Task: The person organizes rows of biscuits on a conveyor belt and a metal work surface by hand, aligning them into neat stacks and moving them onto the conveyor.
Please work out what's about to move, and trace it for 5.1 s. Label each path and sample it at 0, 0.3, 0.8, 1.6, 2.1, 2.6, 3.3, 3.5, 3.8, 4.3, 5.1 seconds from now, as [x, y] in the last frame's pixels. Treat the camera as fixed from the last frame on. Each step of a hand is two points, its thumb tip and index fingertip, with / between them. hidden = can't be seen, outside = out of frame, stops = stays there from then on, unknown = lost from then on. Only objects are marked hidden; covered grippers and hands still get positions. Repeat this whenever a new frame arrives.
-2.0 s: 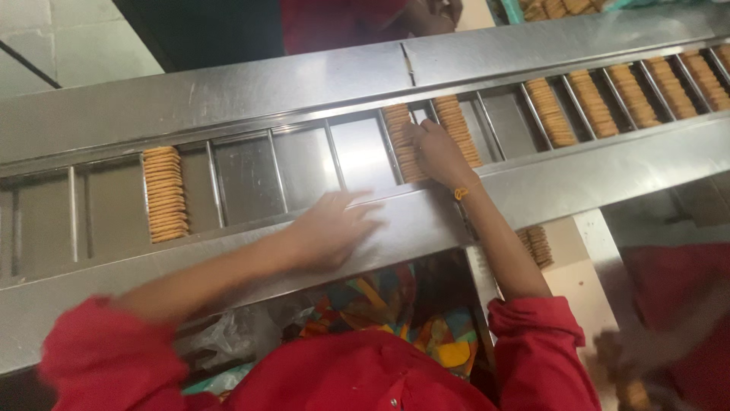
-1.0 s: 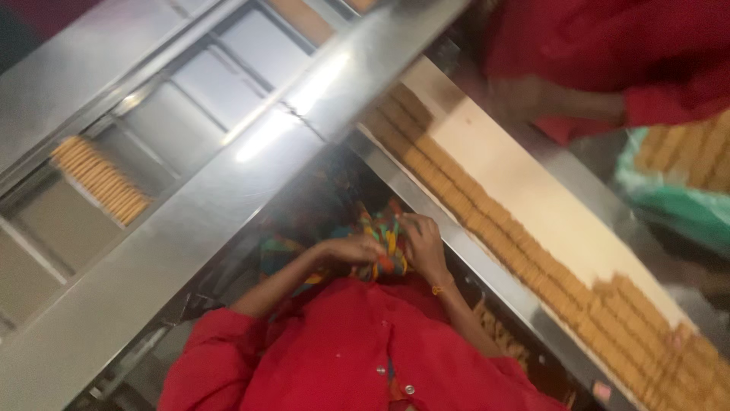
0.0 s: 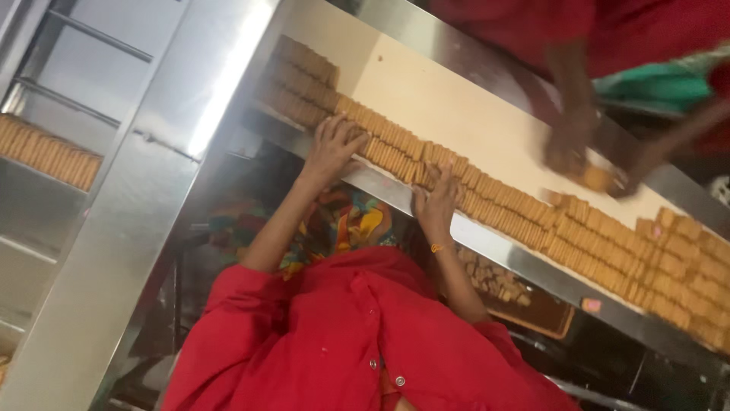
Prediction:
stack of biscuits: [390, 159] [402, 172] [408, 175] [373, 171] [166, 8] hidden hidden hidden hidden hidden hidden
stack of biscuits: [348, 110] [348, 110] [348, 110] [348, 110] [348, 110] [348, 110] [356, 122] [347, 112] [353, 106] [337, 91] [442, 155]
left hand: [358, 165]/[365, 136] [362, 176]/[368, 157] [382, 187]/[385, 155] [373, 182]/[377, 151] [182, 33]/outside unknown
right hand: [417, 185]/[450, 161] [428, 190]/[463, 159] [426, 194]/[452, 156] [379, 179]/[382, 150] [203, 32]/outside [293, 118]/[283, 106] [373, 146]/[381, 110] [365, 131]/[365, 98] [355, 128]/[358, 95] [343, 96]/[338, 65] [442, 158]/[446, 133]

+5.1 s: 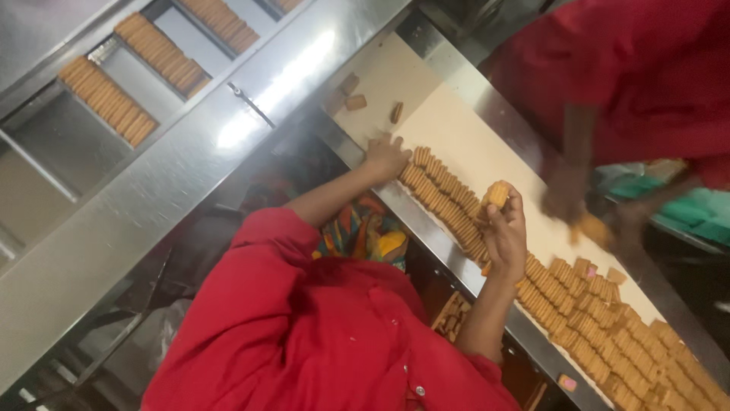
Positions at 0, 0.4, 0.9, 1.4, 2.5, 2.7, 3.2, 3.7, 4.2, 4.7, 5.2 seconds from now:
stack of biscuits: [494, 202] [486, 182] [405, 91] [206, 42] hidden hidden hidden hidden hidden hidden hidden
stack of biscuits: [431, 195] [431, 195] [431, 195] [431, 195] [413, 175] [404, 170] [382, 163] [184, 175] [108, 129] [103, 68] [103, 68]
stack of biscuits: [445, 179] [445, 179] [445, 179] [445, 179] [445, 179] [445, 179] [445, 179] [445, 179] [445, 179] [445, 179] [377, 129]
left hand: [404, 167]/[407, 156] [398, 165]/[403, 154] [353, 127]/[355, 94] [198, 57]/[207, 30] [390, 176]/[405, 155] [382, 174]/[404, 148] [380, 172]/[388, 154] [239, 174]/[221, 133] [158, 107]/[165, 107] [369, 154]/[384, 135] [359, 138]/[370, 115]
right hand: [492, 204]/[501, 184] [517, 189]/[495, 166] [397, 112]/[413, 80] [212, 75]/[213, 28] [425, 196]/[430, 178] [420, 182]/[424, 173] [391, 178]/[396, 155] [253, 175]/[241, 138] [169, 181]/[166, 129] [376, 158]/[386, 138] [381, 141]/[396, 134]

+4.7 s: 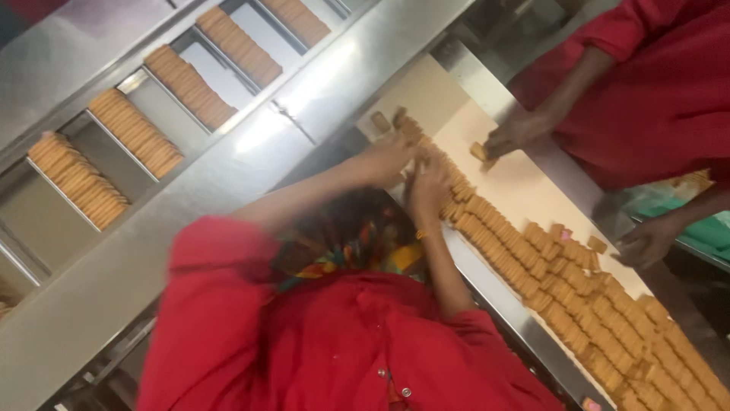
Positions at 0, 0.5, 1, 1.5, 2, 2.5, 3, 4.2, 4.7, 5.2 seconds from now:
stack of biscuits: [424, 145] [409, 143] [416, 141] [212, 84] hidden hidden hidden hidden hidden hidden
stack of biscuits: hidden hidden hidden [465, 218] [465, 218] [457, 206] [447, 209] [144, 174] [130, 151] [130, 151]
left hand: [404, 167]/[420, 149] [390, 152]/[401, 129] [407, 156]/[406, 121] [218, 67]/[225, 60] [293, 56]/[290, 45] [419, 207]/[433, 173] [419, 211]/[435, 191] [155, 197]/[145, 159] [39, 153]/[43, 135] [105, 266]/[94, 259]
right hand: [410, 172]/[420, 152] [413, 154]/[427, 147] [409, 160]/[419, 125] [201, 103]/[210, 83] [322, 220]/[319, 188] [462, 234]/[481, 216] [455, 231]/[463, 211] [173, 200]/[151, 159] [179, 194]/[174, 189] [212, 193]/[205, 168]

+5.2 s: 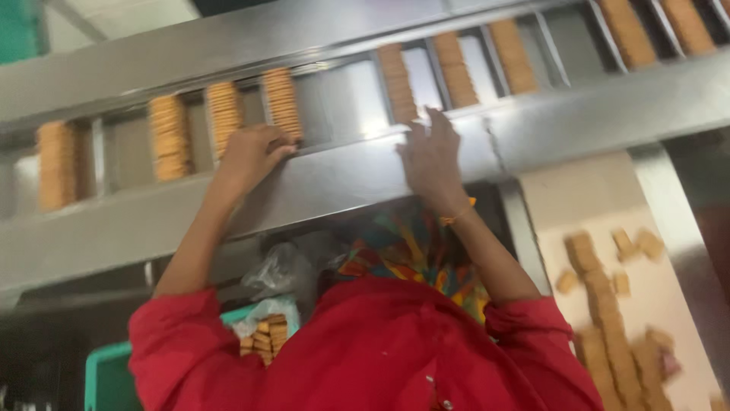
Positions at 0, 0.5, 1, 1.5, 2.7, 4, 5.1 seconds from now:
stack of biscuits: [591, 268] [591, 268] [581, 244] [571, 229] [371, 164] [394, 78] hidden
stack of biscuits: hidden hidden hidden [624, 398] [624, 398] [624, 398] [656, 386]
left hand: [296, 156]/[291, 146] [546, 262]/[580, 231] [562, 246]/[588, 228] [560, 238]/[585, 219] [376, 183]/[372, 142] [392, 87]/[404, 78] [578, 342]/[614, 320]
right hand: [400, 148]/[409, 125] [543, 284]/[572, 269] [569, 254]/[606, 241] [597, 254]/[613, 245] [606, 265]/[622, 270] [394, 208]/[414, 166] [603, 404]/outside

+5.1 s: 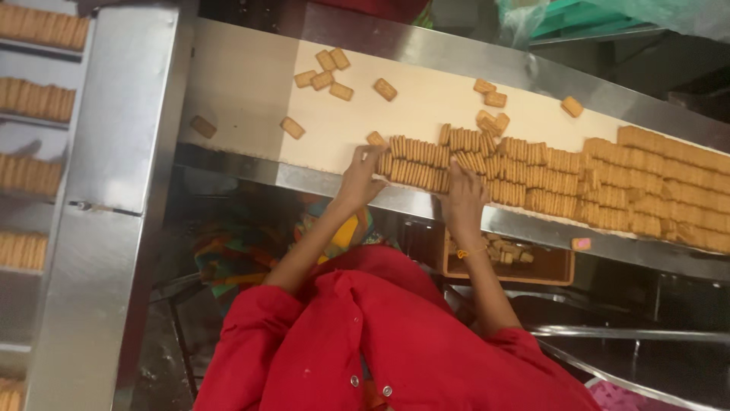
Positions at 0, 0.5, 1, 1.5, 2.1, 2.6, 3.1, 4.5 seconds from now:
stack of biscuits: [414, 174] [395, 178] [313, 209] [9, 295] outside hidden hidden hidden
left hand: [383, 184]/[377, 146] [366, 179]/[372, 151] [349, 204]/[345, 170] [80, 273]/[54, 247] outside [43, 220]/[41, 209] [89, 117]/[84, 109] [383, 151]/[387, 124]
right hand: [435, 194]/[456, 160] [415, 197]/[422, 165] [398, 193]/[410, 180] [76, 261]/[44, 236] [169, 257]/[123, 227] [350, 141]/[356, 112] [299, 178]/[290, 148] [433, 164]/[428, 147]

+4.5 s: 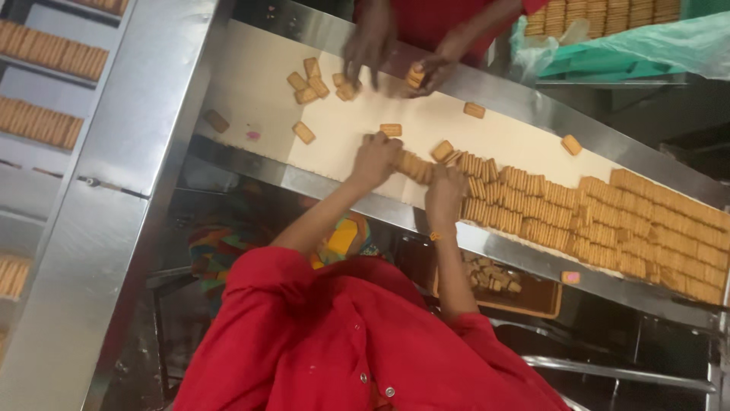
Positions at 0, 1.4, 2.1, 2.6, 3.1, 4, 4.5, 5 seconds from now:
stack of biscuits: [415, 167] [394, 163] [369, 168] [169, 154] [22, 144] hidden hidden hidden
stack of biscuits: [490, 215] [490, 215] [490, 215] [490, 215] [490, 215] [490, 215] [431, 196] [418, 192]
left hand: [394, 167]/[400, 141] [373, 172]/[380, 146] [362, 165]/[362, 142] [178, 178]/[151, 145] [12, 121]/[6, 101] [386, 211]/[397, 173] [396, 201]/[406, 175] [385, 181]/[389, 170]
right hand: [441, 182]/[437, 166] [409, 181]/[414, 160] [381, 184]/[385, 162] [197, 135]/[179, 121] [46, 177]/[15, 132] [418, 206]/[414, 198] [455, 217]/[461, 211] [437, 213]/[446, 189]

